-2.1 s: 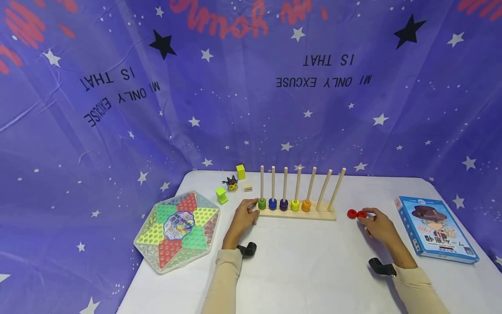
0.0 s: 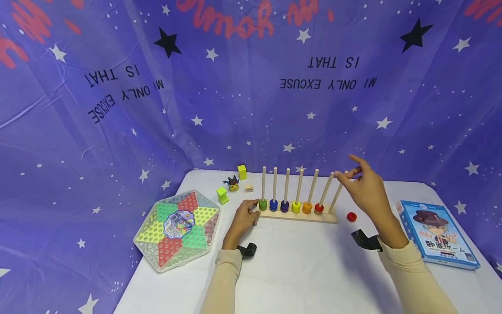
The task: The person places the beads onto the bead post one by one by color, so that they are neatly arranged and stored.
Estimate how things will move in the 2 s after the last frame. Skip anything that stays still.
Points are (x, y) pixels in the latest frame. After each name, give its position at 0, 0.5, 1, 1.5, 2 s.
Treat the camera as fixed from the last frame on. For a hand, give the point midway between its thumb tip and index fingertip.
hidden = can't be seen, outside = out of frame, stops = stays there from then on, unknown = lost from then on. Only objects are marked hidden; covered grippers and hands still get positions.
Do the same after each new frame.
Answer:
red bead: (351, 216) (351, 216) (352, 217) (354, 204) hidden
right hand: (343, 164) (365, 186) (351, 219) (354, 206) unknown

